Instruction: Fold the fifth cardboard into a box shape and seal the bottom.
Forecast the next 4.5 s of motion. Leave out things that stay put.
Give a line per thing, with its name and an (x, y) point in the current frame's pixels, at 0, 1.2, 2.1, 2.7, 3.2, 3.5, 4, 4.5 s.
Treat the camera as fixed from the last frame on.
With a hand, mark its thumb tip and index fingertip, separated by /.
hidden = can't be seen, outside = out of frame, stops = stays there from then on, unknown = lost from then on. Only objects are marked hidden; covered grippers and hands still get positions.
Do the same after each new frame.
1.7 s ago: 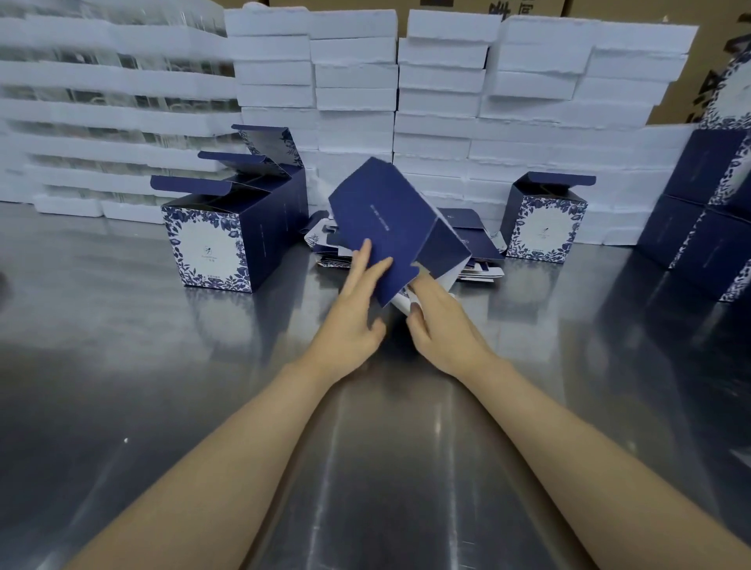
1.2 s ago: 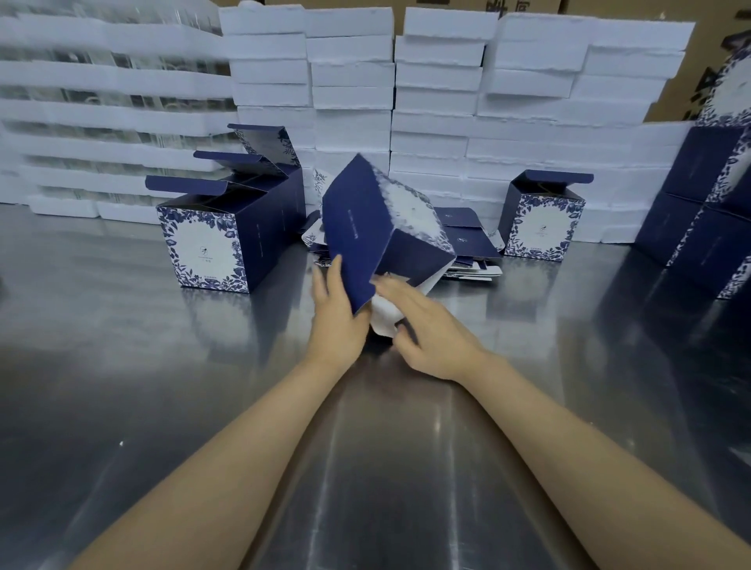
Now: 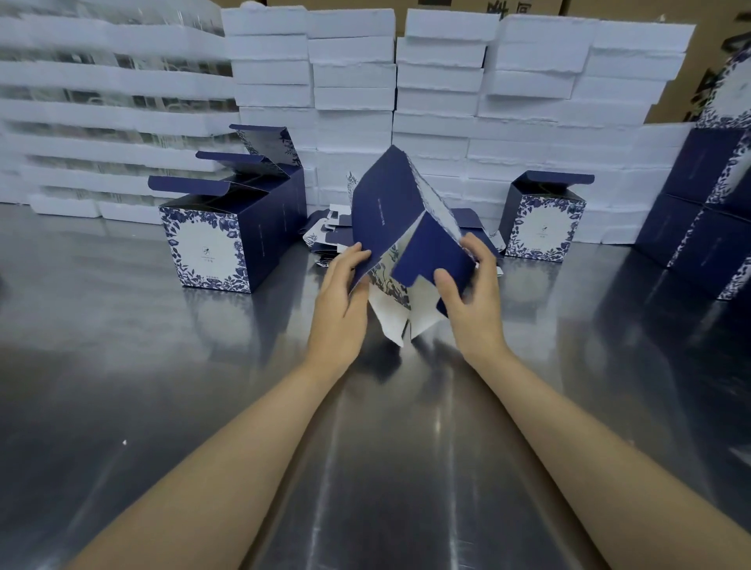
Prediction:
navy floral cardboard box: (411, 235) (408, 225) (387, 233) (382, 236) (392, 239) (414, 237) (366, 245) (354, 246)
left hand: (363, 276)/(370, 248) (368, 301)/(386, 242) (357, 299)/(374, 261) (348, 286)/(361, 267) (346, 305)/(373, 265) (367, 270)/(372, 229) (367, 262)/(345, 214) (347, 262)/(321, 218)
right hand: (439, 268)/(460, 239) (401, 299)/(454, 225) (440, 304)/(419, 259) (419, 295)/(420, 260) (424, 284)/(448, 236) (437, 274)/(470, 241) (388, 295)/(414, 274) (388, 301)/(399, 273)

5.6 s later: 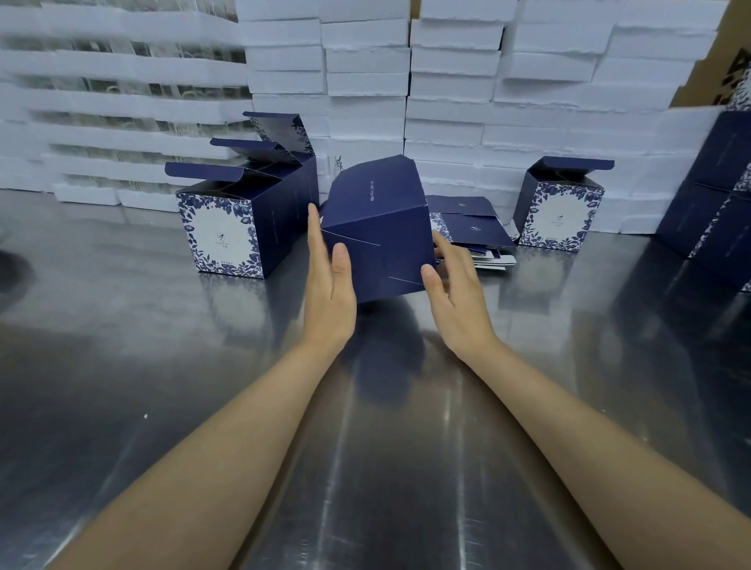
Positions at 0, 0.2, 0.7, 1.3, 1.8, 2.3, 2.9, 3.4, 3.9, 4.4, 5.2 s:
navy floral cardboard box: (375, 230) (382, 228) (399, 251) (403, 285) (403, 293) (401, 305) (403, 322) (406, 321) (413, 315) (411, 321) (419, 315)
left hand: (337, 242)/(313, 204) (328, 239)/(335, 222) (339, 262)/(330, 243) (363, 245)/(355, 198) (339, 206)/(380, 236) (333, 209)/(356, 275) (337, 206)/(348, 284) (333, 209)/(344, 283) (369, 247)/(368, 215) (355, 249)/(334, 252) (361, 235)/(360, 215)
right hand: (427, 264)/(432, 229) (436, 264)/(438, 226) (469, 281)/(461, 241) (460, 253)/(445, 226) (453, 238)/(463, 202) (440, 238)/(429, 249) (460, 212)/(454, 262) (464, 243)/(457, 277) (445, 246)/(461, 229) (448, 244)/(448, 229) (446, 233)/(442, 223)

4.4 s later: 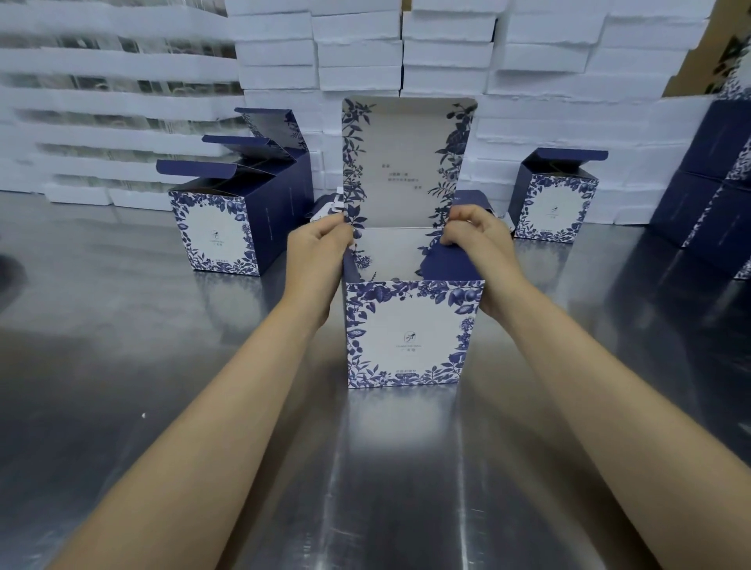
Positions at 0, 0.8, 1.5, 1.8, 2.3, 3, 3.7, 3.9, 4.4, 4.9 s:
navy floral cardboard box: (408, 315) (416, 309) (413, 289) (407, 274) (403, 277) (392, 287) (398, 286) (399, 286) (413, 270) (393, 281)
left hand: (351, 244)/(329, 247) (356, 230)/(355, 210) (358, 233)/(365, 207) (356, 235)/(365, 214) (385, 231)/(386, 219) (369, 214)/(372, 225) (375, 213)/(379, 228) (375, 213)/(377, 226) (367, 220)/(385, 223) (322, 218)/(329, 210)
right hand: (444, 237)/(443, 222) (442, 226)/(437, 217) (459, 212)/(429, 216) (430, 256)/(430, 219) (429, 221)/(426, 217) (407, 215)/(404, 221) (407, 222)/(406, 226) (431, 216)/(436, 217) (450, 213)/(454, 199) (408, 240)/(403, 251)

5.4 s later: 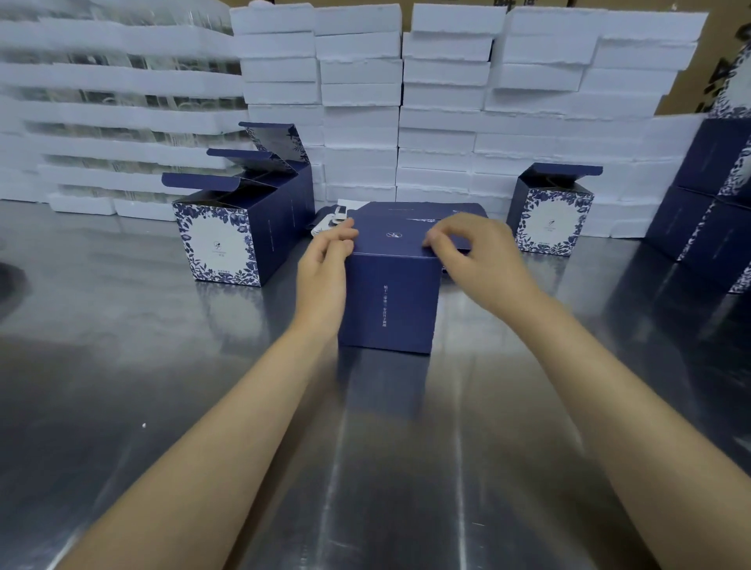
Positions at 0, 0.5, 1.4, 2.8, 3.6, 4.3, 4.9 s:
navy floral cardboard box: (392, 286) (388, 294) (389, 280) (376, 290) (378, 293) (388, 292) (400, 299)
left hand: (350, 244)/(367, 233) (368, 241)/(357, 208) (348, 227)/(361, 224) (331, 245)/(347, 236) (423, 274)/(411, 259) (373, 240)/(384, 242) (375, 220)/(380, 227)
right hand: (433, 232)/(427, 248) (380, 277)/(381, 264) (406, 257)/(425, 249) (411, 254)/(409, 244) (421, 244)/(430, 229) (409, 258)/(406, 246) (424, 225)/(419, 232)

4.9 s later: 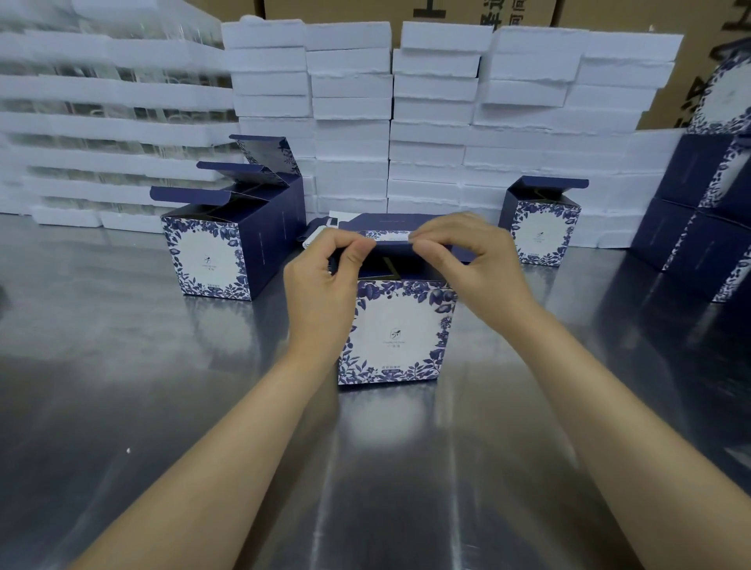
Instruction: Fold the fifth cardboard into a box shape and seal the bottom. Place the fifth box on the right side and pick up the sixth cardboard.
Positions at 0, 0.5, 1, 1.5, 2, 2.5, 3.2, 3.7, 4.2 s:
navy floral cardboard box: (394, 315) (393, 307) (490, 302) (576, 264) (554, 247) (561, 245) stops
navy floral cardboard box blank: (395, 228) (395, 228) (395, 228) (395, 228) (395, 228) (395, 228) (395, 228) (395, 228) (426, 146)
left hand: (368, 236)/(374, 244) (358, 264)/(368, 265) (447, 271)/(453, 259) (556, 261)/(540, 223) (517, 278)/(523, 243) (468, 289)/(485, 277) (357, 297)/(378, 299) (393, 299)/(402, 305) (375, 282)/(388, 272)
right hand: (417, 241)/(412, 247) (429, 264)/(407, 255) (485, 293)/(470, 263) (589, 249)/(597, 232) (586, 243)/(597, 215) (574, 288)/(585, 236) (392, 315)/(378, 323) (408, 274)/(405, 254) (468, 196)/(462, 168)

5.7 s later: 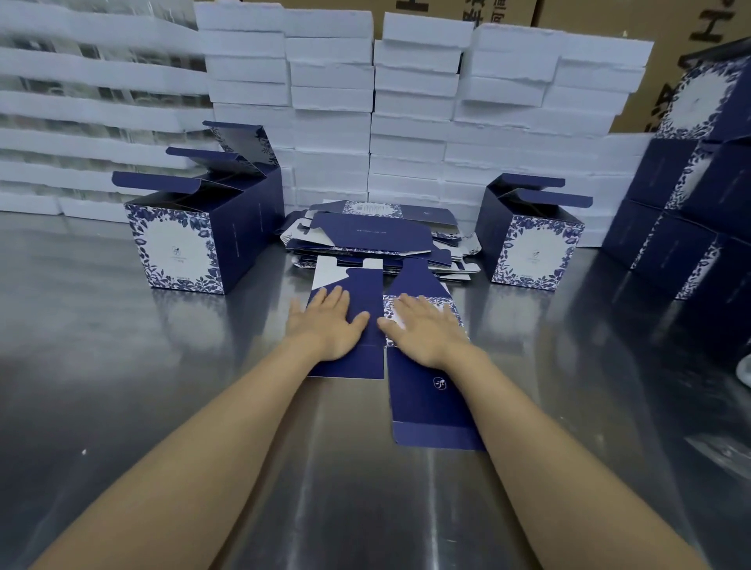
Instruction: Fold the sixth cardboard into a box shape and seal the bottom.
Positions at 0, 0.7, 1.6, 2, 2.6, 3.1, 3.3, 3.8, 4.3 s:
navy floral cardboard box blank: (393, 335) (405, 311) (481, 145) (370, 265) (382, 266) (388, 260) (404, 265) (409, 259) (392, 269)
left hand: (362, 309)/(344, 289) (340, 273)/(337, 266) (270, 261)/(303, 260) (339, 259)/(366, 261) (350, 274)/(377, 279) (351, 271)/(367, 265) (361, 276)/(379, 266) (357, 271)/(366, 280) (344, 279)/(337, 258)
right hand: (386, 315)/(396, 295) (453, 270)/(435, 274) (455, 205)/(595, 150) (435, 317)/(425, 249) (448, 291)/(433, 256) (444, 294)/(413, 264) (442, 288)/(434, 261) (435, 288)/(455, 244) (444, 288)/(432, 248)

